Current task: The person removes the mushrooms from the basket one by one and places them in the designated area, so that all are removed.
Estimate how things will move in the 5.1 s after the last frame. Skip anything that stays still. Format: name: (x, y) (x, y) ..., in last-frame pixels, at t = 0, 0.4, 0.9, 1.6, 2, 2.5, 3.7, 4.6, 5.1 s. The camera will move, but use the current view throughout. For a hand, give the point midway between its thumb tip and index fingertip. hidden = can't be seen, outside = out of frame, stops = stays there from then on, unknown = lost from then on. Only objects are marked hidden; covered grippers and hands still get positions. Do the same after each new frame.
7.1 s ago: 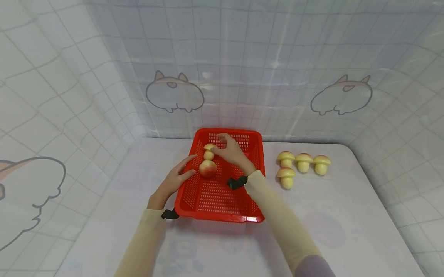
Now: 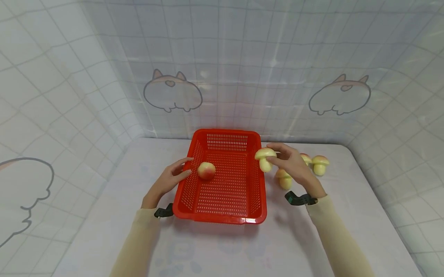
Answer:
yellow toy mushroom with red-tinted cap: (265, 158) (276, 161) (286, 162) (300, 167) (305, 171) (305, 177) (302, 181) stops
right hand: (261, 154) (272, 157) (285, 159) (298, 163) (304, 167) (305, 173) (301, 177) stops

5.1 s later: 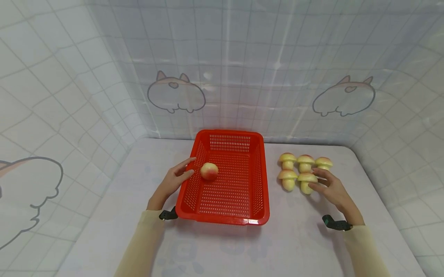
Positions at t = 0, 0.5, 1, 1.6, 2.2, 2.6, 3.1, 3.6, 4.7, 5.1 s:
right hand: (306, 177) (308, 177) (306, 177) (305, 176) (308, 177) (308, 176) (307, 170) (291, 170) (256, 160) (243, 158)

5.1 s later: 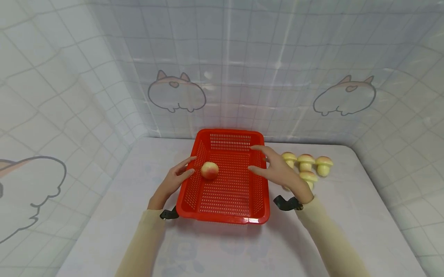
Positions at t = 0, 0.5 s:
right hand: (244, 158) (233, 156)

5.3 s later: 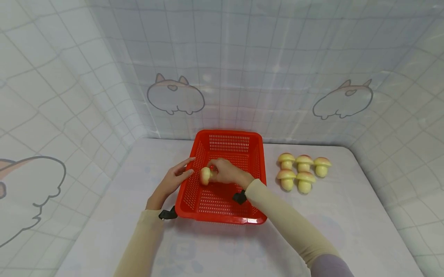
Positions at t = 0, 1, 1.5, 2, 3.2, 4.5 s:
yellow toy mushroom with red-tinted cap: (207, 176) (208, 175) (208, 175) (207, 176) (207, 177) (227, 157)
right hand: (201, 175) (199, 172) (198, 174) (198, 174) (198, 175) (220, 154)

